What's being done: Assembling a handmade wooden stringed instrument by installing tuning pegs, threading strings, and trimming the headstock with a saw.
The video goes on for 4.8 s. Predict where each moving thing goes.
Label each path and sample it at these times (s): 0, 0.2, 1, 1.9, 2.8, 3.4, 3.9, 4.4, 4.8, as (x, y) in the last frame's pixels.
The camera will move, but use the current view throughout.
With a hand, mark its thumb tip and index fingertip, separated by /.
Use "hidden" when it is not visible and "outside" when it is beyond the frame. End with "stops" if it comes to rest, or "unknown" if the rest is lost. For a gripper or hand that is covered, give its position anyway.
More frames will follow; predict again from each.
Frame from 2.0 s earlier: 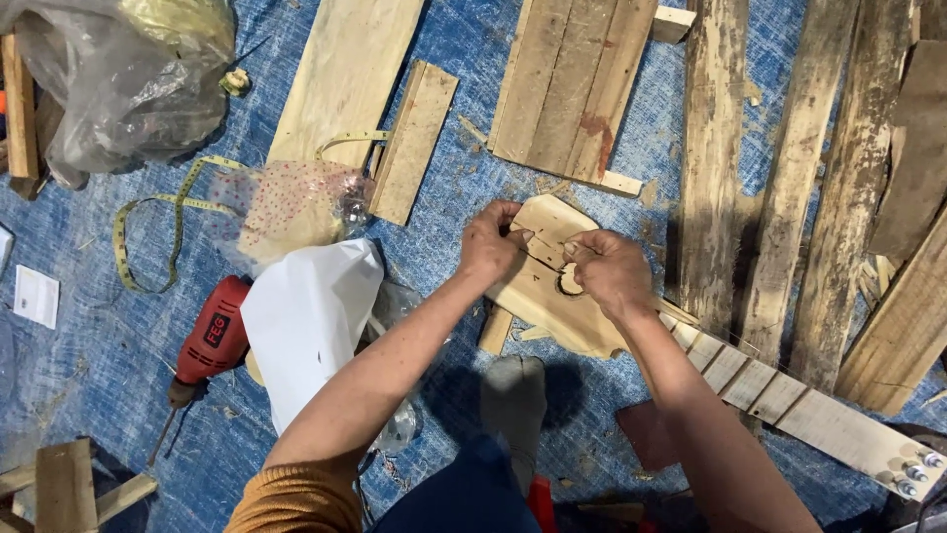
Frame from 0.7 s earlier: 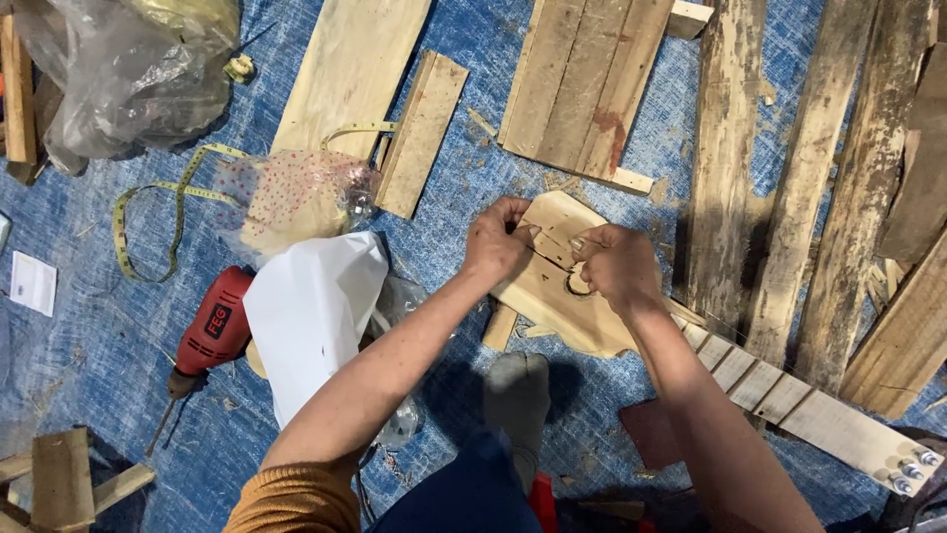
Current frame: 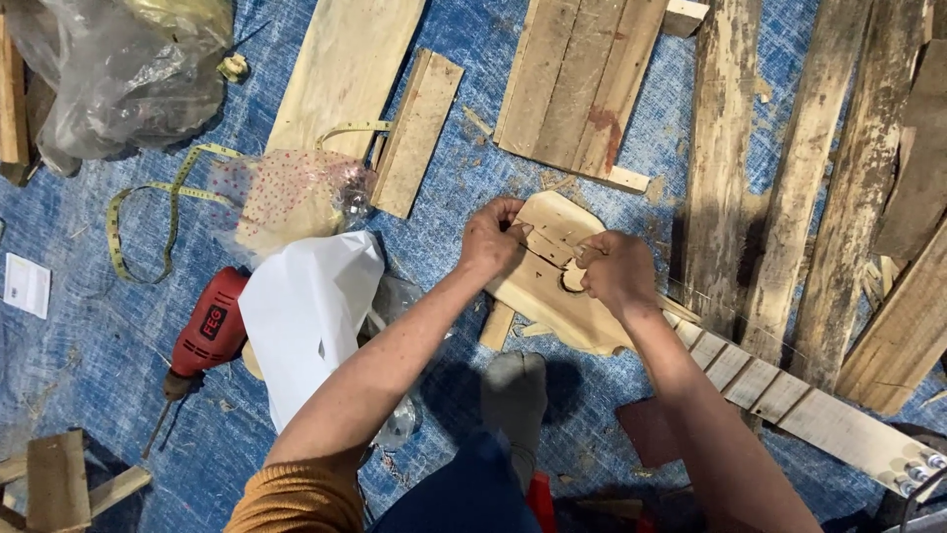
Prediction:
thin instrument string: (559, 240) (561, 240) (567, 239) (565, 241) (562, 232) (565, 241) (591, 258) (602, 292) (615, 298)
left hand: (533, 231)/(526, 213) (531, 230)/(525, 213) (555, 240)/(559, 232) (550, 230)/(546, 232) (549, 226)/(546, 231) (560, 234)/(558, 237) (594, 258)/(607, 283) (608, 263)/(615, 276) (610, 284)/(611, 277)
right hand: (582, 255)/(577, 250) (585, 255)/(579, 248) (574, 246)/(571, 248) (577, 257)/(574, 244) (578, 237)/(566, 224) (573, 251)/(565, 237) (601, 245)/(592, 236) (612, 295)/(599, 294) (623, 301)/(619, 299)

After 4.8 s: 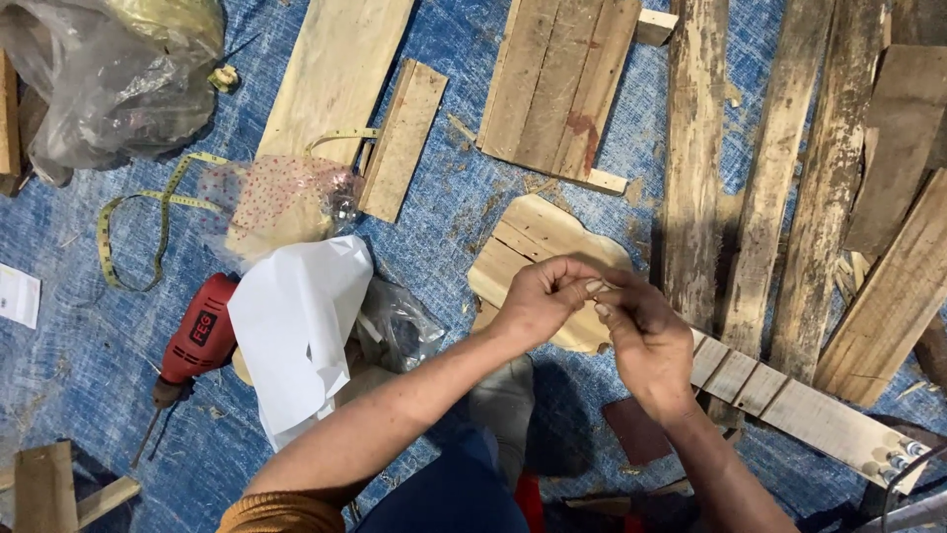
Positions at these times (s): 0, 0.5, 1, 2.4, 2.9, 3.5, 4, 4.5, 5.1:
thin instrument string: (599, 296) (605, 295) (608, 303) (600, 324) (601, 324) (609, 321) (622, 314) (615, 315) (611, 314)
left hand: (594, 283)/(596, 276) (596, 283)/(605, 276) (605, 290)/(624, 287) (595, 321)/(592, 315) (591, 327)/(595, 325) (599, 326)/(604, 321) (602, 315)/(600, 311) (598, 306)/(595, 301) (604, 308)/(602, 304)
right hand: (606, 299)/(602, 296) (610, 291)/(620, 284) (610, 307)/(636, 283) (599, 332)/(616, 311) (598, 333)/(616, 311) (619, 315)/(621, 305) (651, 300)/(635, 285) (622, 337)/(623, 323) (613, 324)/(614, 314)

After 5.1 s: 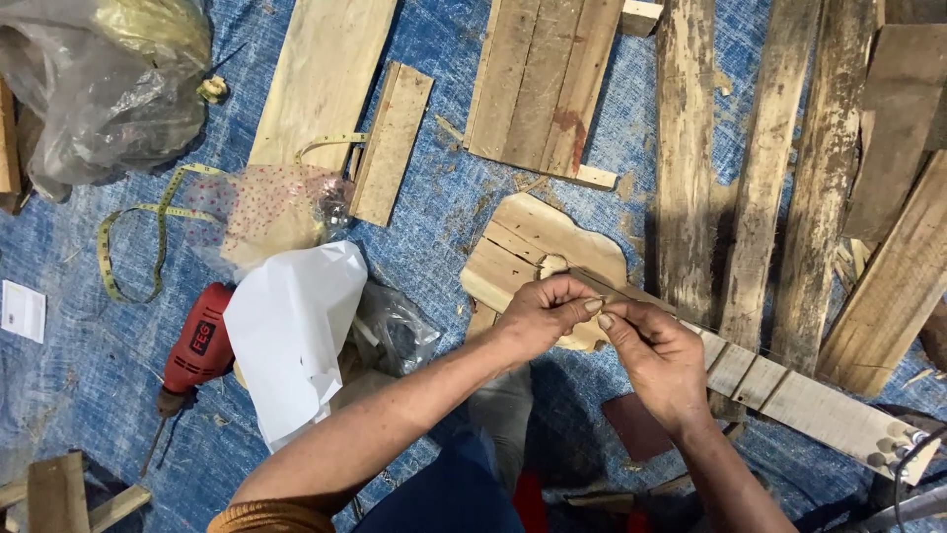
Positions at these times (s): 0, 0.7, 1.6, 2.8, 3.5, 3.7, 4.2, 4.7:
thin instrument string: (602, 309) (583, 306) (609, 303) (604, 311) (621, 306) (618, 311) (606, 315) (607, 311)
right hand: (603, 320)/(605, 309) (592, 315)/(594, 298) (622, 302)/(617, 287) (615, 315)/(611, 307) (652, 300)/(646, 282) (646, 316)/(638, 319) (612, 327)/(615, 309) (613, 324)/(619, 310)

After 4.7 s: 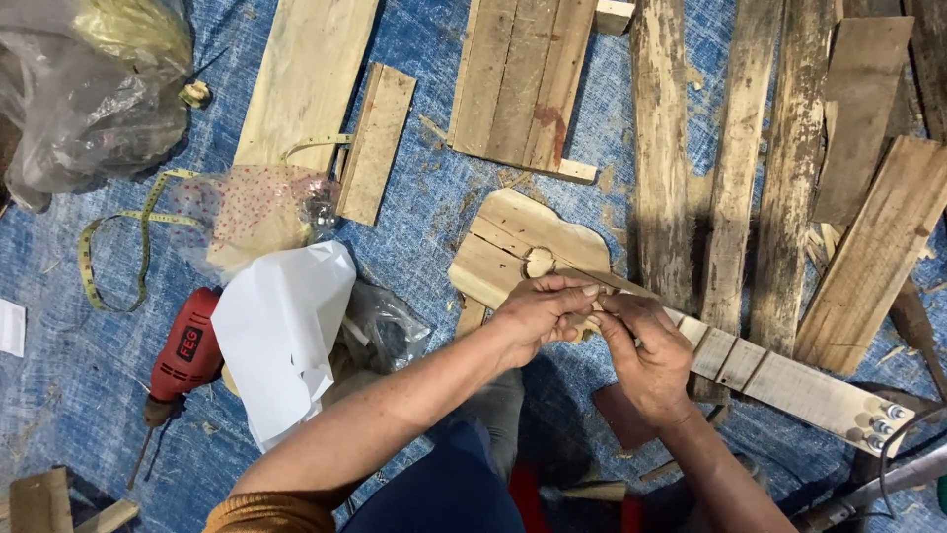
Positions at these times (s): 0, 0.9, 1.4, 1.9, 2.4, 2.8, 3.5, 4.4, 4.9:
right hand: (601, 315)/(607, 302) (618, 303)/(608, 306) (612, 299)/(609, 298) (611, 298)/(609, 292) (607, 303)/(604, 296) (606, 305)/(607, 298) (608, 299)/(604, 301) (609, 296)/(605, 295) (604, 306)/(601, 289)

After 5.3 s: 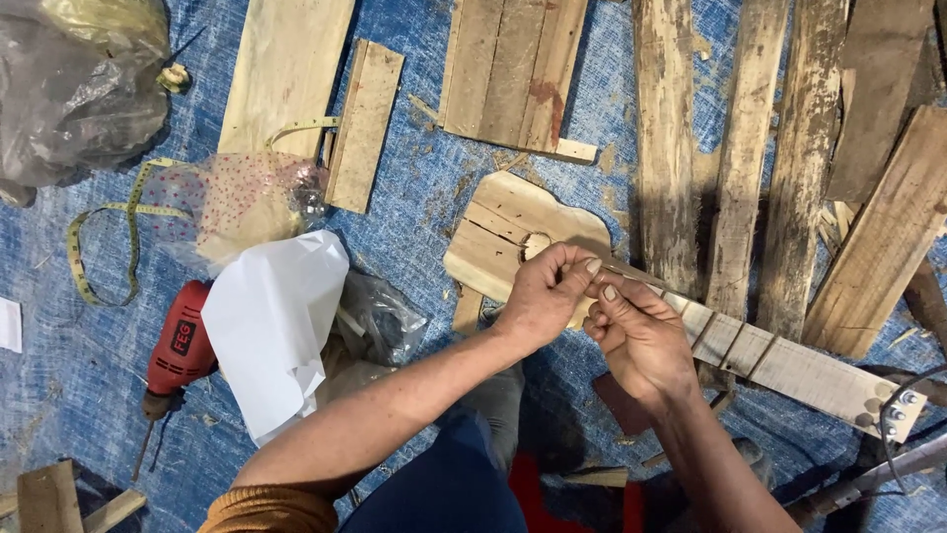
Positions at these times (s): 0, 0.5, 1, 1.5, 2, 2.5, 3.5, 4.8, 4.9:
left hand: (592, 264)/(596, 261) (589, 264)/(591, 265) (589, 263)/(591, 265) (589, 264)/(590, 268) (587, 265)/(591, 268) (589, 264)/(593, 265) (600, 281)/(604, 273) (595, 288)/(610, 274) (597, 290)/(608, 274)
right hand: (608, 288)/(602, 275) (600, 288)/(600, 275) (596, 288)/(598, 275) (596, 282)/(599, 275) (605, 284)/(601, 279) (602, 284)/(601, 289) (609, 299)/(611, 292) (618, 287)/(618, 287) (617, 287)/(619, 287)

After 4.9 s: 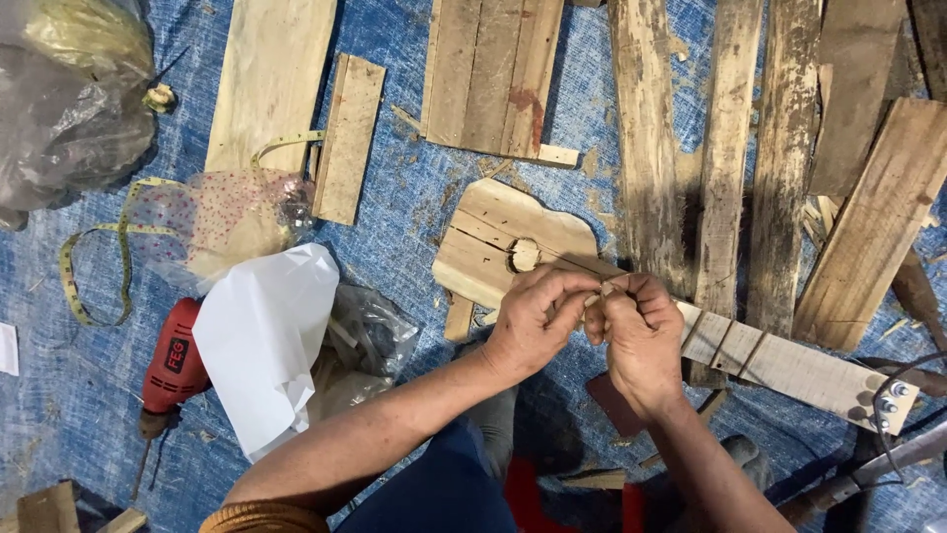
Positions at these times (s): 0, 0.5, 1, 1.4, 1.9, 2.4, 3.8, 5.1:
thin instrument string: (601, 293) (601, 292) (598, 299) (600, 286) (598, 294) (595, 293) (589, 302) (574, 326)
left hand: (586, 292)/(596, 276) (580, 295)/(598, 282) (591, 302)/(596, 280) (586, 277)/(601, 264) (593, 286)/(606, 277) (589, 283)/(600, 279) (587, 287)/(593, 287) (577, 308)/(589, 308)
right hand: (607, 288)/(609, 288) (609, 290)/(609, 287) (615, 293)/(610, 291) (616, 294)/(611, 295) (606, 299)/(607, 293) (603, 302)/(606, 294) (588, 318)/(611, 304) (574, 355)/(572, 331)

